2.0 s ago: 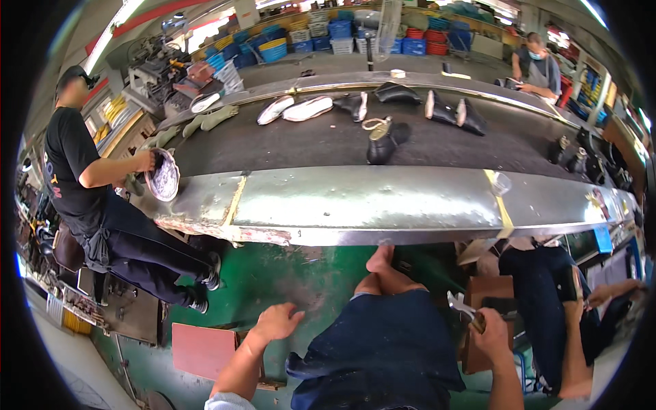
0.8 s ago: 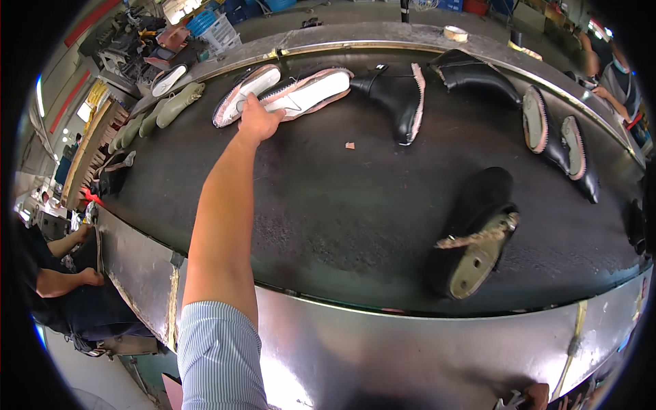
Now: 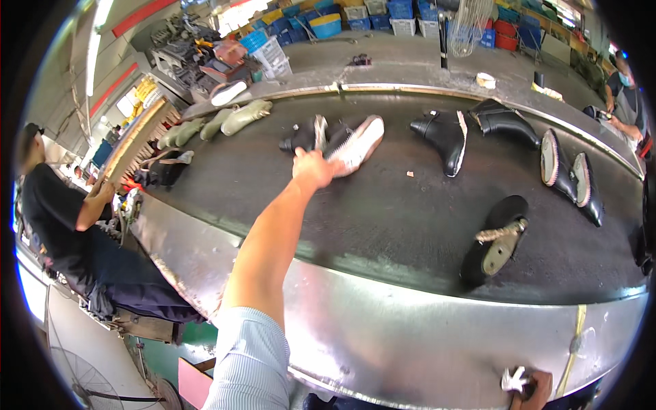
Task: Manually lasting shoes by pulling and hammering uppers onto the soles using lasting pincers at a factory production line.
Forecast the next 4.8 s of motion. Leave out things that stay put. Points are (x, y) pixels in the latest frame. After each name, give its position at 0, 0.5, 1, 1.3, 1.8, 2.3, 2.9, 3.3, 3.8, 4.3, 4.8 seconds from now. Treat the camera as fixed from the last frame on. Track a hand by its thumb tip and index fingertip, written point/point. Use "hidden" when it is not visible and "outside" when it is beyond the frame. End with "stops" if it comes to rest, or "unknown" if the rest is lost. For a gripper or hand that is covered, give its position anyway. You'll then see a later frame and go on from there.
lasting pincers: (519, 382) (484, 395) outside outside outside outside outside outside outside outside outside
black ankle boot with white insole: (351, 146) (315, 367) (326, 324) outside hidden hidden hidden hidden hidden hidden hidden
black ankle boot with white insole: (308, 136) (264, 291) (262, 273) (263, 302) stops
left hand: (343, 166)/(317, 157) (289, 343)/(261, 301) (326, 307)/(299, 251) (316, 384)/(316, 351) unknown
right hand: (518, 387)/(533, 373) outside/(497, 403) outside outside outside outside unknown

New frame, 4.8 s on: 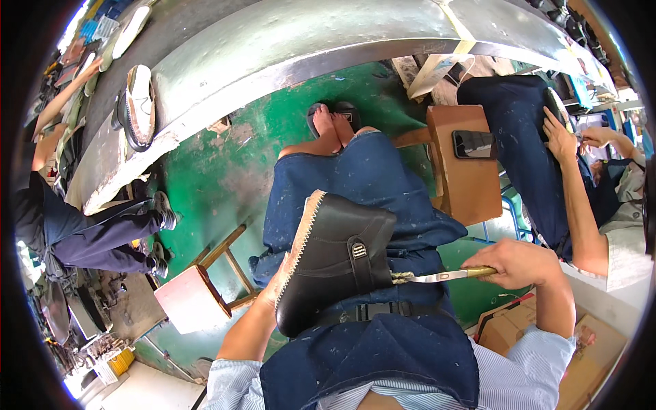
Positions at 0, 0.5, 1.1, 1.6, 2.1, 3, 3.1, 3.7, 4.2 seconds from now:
lasting pincers: (451, 275) (451, 208) (340, 161) (363, 197) (331, 206) (365, 159) (354, 156) (304, 173) (414, 132)
black ankle boot with white insole: hidden hidden (313, 206) (304, 213) (306, 215) (309, 221) (313, 229) (323, 252) (384, 190)
right hand: (484, 280)/(465, 267) (458, 252)/(445, 237) (341, 200)/(340, 182) (375, 233)/(368, 222) (342, 228)/(339, 235) (357, 212)/(349, 186) (343, 209)/(336, 179) (311, 223)/(304, 196) (402, 185)/(388, 121)

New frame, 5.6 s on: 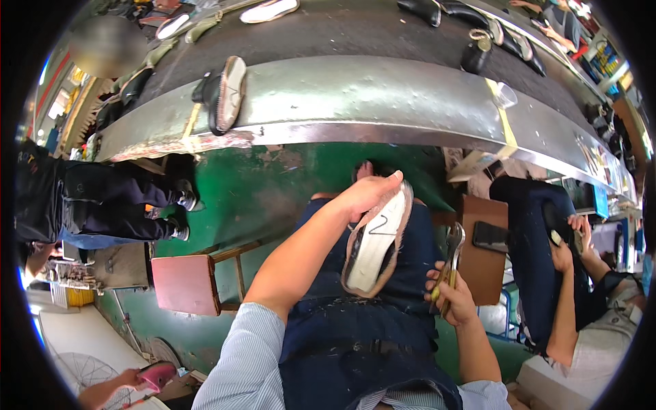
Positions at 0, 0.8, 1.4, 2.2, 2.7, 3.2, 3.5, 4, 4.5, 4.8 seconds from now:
lasting pincers: (450, 261) (413, 255) (421, 269) (416, 262) (405, 265) (418, 236) (410, 247) (415, 220) (404, 237) (414, 246)
black ankle boot with white insole: (376, 238) (389, 250) (400, 250) (398, 252) (395, 243) (395, 243) (396, 241) (394, 243) (394, 243) (389, 246)
left hand: (393, 173)/(398, 193) (379, 223)/(388, 227) (384, 235)/(386, 230) (382, 240)/(384, 232) (389, 238)/(381, 217) (393, 246)/(378, 213) (390, 245)/(395, 214) (391, 243)/(401, 225) (390, 242)/(372, 215) (393, 240)/(381, 214)
right hand: (433, 288)/(435, 267) (411, 272)/(406, 273) (430, 291)/(432, 268) (429, 283)/(436, 273) (400, 281)/(404, 274) (420, 256)/(417, 258) (408, 263)/(401, 264) (421, 227)/(423, 243) (409, 248)/(414, 251) (414, 261)/(419, 265)

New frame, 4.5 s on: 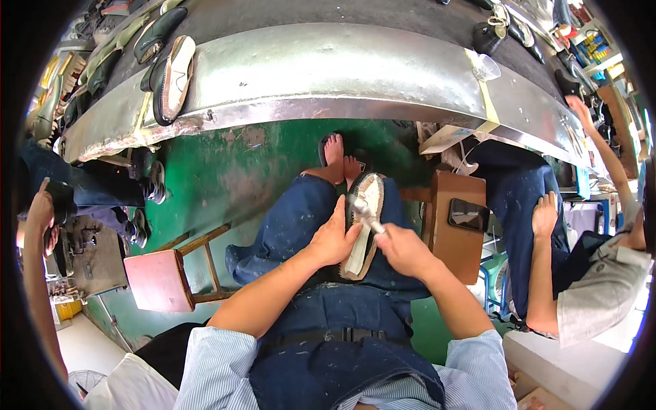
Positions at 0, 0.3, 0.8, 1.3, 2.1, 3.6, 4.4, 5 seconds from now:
lasting pincers: (371, 220) (383, 229) (381, 270) (367, 245) (413, 228) (376, 242) (361, 252) (372, 219)
black ankle boot with white insole: (361, 225) (356, 229) (363, 228) (358, 221) (369, 202) (357, 224) (354, 222) (349, 227)
left hand: (357, 225)/(337, 195) (360, 224)/(346, 194) (363, 235)/(353, 202) (349, 252)/(336, 212) (365, 167)/(377, 177) (359, 251)/(330, 216) (330, 218)/(330, 209) (341, 226)/(334, 202)
right hand: (378, 233)/(383, 234) (383, 246)/(390, 248) (391, 289)/(386, 283) (379, 261)/(381, 260) (412, 235)/(403, 244) (396, 260)/(392, 233) (372, 273)/(376, 261) (388, 235)/(386, 220)

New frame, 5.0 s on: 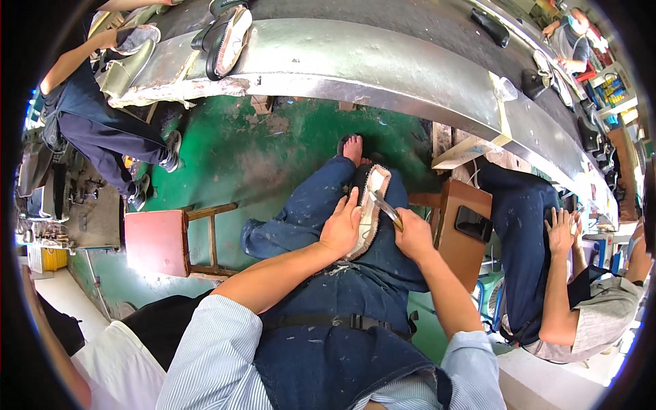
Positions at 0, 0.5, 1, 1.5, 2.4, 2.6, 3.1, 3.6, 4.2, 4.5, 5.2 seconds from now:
lasting pincers: (386, 209) (407, 199) (381, 202) (398, 221) hidden hidden hidden (377, 255) (386, 259) stops
black ankle boot with white insole: (365, 212) (362, 210) (361, 213) (359, 211) (355, 211) (358, 213) (354, 220) (314, 200) outside outside outside
black ankle boot with white insole: (227, 42) (227, 42) (227, 42) (227, 42) (227, 42) (227, 42) (227, 42) (227, 42) (227, 42) (227, 42) (277, 148)
left hand: (358, 210)/(353, 187) (363, 216)/(370, 191) (356, 227)/(348, 206) (361, 211)/(343, 198) (349, 231)/(348, 179) (347, 237)/(347, 185) (344, 217)/(334, 194) (302, 224)/(305, 194) (327, 3)/outside (303, 16)/outside (283, 168)/(279, 147)
right hand: (399, 227)/(399, 213) (408, 219)/(410, 222) (388, 219)/(394, 226) (399, 238)/(402, 252) (370, 231)/(378, 202) (375, 232)/(380, 206) (363, 205)/(353, 197) (377, 246)/(381, 227) (390, 274)/(400, 257) (394, 268)/(403, 253) (392, 279)/(402, 263)

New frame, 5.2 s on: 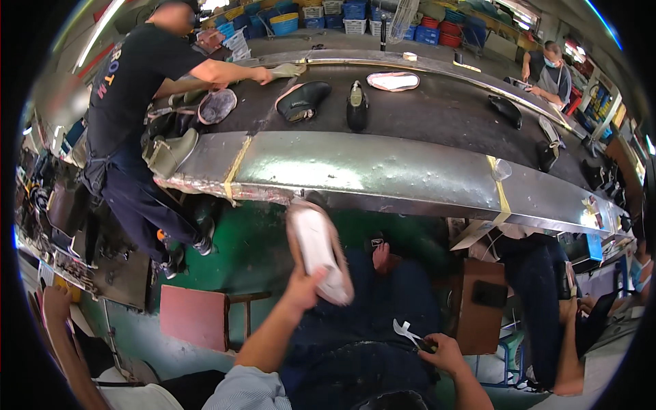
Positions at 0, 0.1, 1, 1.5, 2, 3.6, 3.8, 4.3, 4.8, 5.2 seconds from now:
lasting pincers: (414, 337) (418, 337) (439, 326) (414, 330) (405, 336) stops
black ankle boot with white insole: (357, 107) (357, 107) (357, 107) (357, 107) (357, 107) (386, 181) (398, 254) (386, 295) (390, 300) (398, 301)
black ankle boot with white insole: (319, 251) (357, 280) (376, 300) (349, 303) (331, 306) (263, 148) stops
left hand: (324, 267)/(318, 248) (359, 292)/(346, 267) (388, 269)/(391, 258) (347, 271)/(341, 258) (314, 274)/(311, 266) (377, 215)/(366, 182) (392, 294)/(380, 259) (375, 276)/(384, 274) (384, 271)/(397, 283) (396, 271)/(410, 285)
right hand: (419, 354)/(427, 340) (424, 350)/(428, 341) (446, 337)/(427, 334) (414, 348)/(420, 337) (409, 352)/(417, 339) (424, 242)/(433, 213) (410, 245)/(398, 239) (407, 269)/(387, 274) (402, 269)/(387, 279) (413, 274)/(400, 279)

